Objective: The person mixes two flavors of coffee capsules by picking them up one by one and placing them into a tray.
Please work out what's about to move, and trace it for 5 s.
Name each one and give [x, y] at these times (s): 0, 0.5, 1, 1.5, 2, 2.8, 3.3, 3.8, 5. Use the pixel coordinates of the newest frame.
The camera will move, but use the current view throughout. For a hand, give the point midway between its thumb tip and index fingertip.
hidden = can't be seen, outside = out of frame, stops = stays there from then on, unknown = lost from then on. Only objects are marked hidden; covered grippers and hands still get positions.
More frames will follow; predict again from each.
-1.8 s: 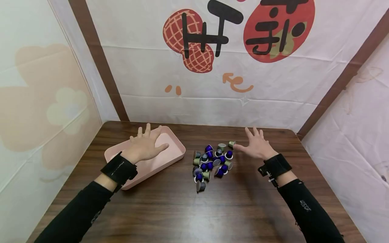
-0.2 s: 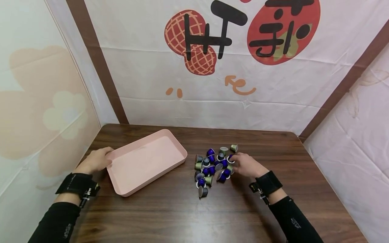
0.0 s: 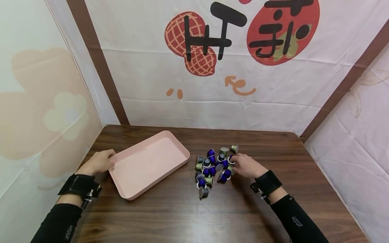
pink rectangular tray: [150, 165] [155, 168] [160, 173] [167, 175] [172, 173] stops
green coffee capsule: [232, 169] [233, 168] [236, 172] [239, 168] [234, 163] [198, 152] [181, 154] [174, 151] [170, 156]
left hand: [107, 161] [111, 169] [119, 176] [127, 181] [135, 187] stops
right hand: [222, 165] [224, 168] [225, 170] [228, 168] [224, 164] [188, 155] [172, 154] [166, 151] [222, 142]

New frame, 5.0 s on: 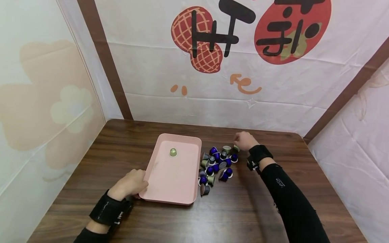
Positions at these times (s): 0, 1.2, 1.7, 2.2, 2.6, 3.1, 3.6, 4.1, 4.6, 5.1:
green coffee capsule: [236, 148] [237, 148] [233, 142] [210, 141] [194, 147] [173, 157] [161, 161] stops
right hand: [225, 141] [228, 147] [224, 142] [200, 142] [183, 148] [165, 160] [154, 163] [154, 160] [179, 154] [213, 155]

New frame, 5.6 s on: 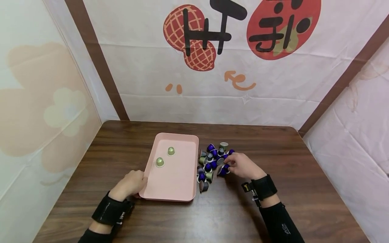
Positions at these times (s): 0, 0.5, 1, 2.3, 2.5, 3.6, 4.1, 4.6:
blue coffee capsule: [227, 169] [228, 171] [231, 169] [193, 163] [182, 170] [164, 179] stops
right hand: [218, 165] [218, 171] [219, 170] [182, 165] [173, 172] [159, 175] [187, 160] [214, 158]

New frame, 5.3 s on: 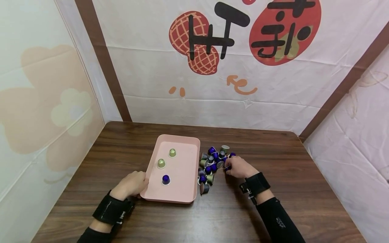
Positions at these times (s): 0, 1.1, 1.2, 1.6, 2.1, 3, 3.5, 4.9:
blue coffee capsule: [227, 169] [219, 163] [216, 162] [202, 165] [182, 178] [180, 185] stops
right hand: [218, 170] [207, 165] [204, 164] [190, 167] [173, 180] [175, 180] [193, 170] [206, 181]

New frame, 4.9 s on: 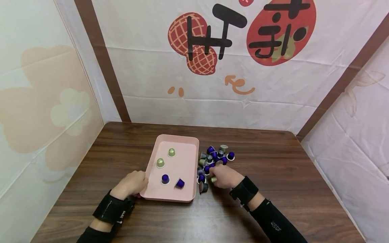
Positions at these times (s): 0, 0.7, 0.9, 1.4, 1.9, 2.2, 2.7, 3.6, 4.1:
green coffee capsule: [213, 179] [210, 171] [205, 167] [185, 168] [174, 169] [173, 177] stops
right hand: [205, 179] [202, 174] [195, 170] [175, 168] [164, 170] [167, 169] [180, 167] [194, 188] [195, 192]

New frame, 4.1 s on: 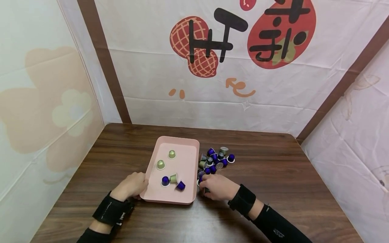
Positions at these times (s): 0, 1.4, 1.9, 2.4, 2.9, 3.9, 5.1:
dark gray coffee capsule: [205, 190] [196, 168] [180, 168] [176, 169] stops
right hand: [195, 193] [183, 170] [170, 169] [169, 165] [189, 158] [223, 157] [220, 158]

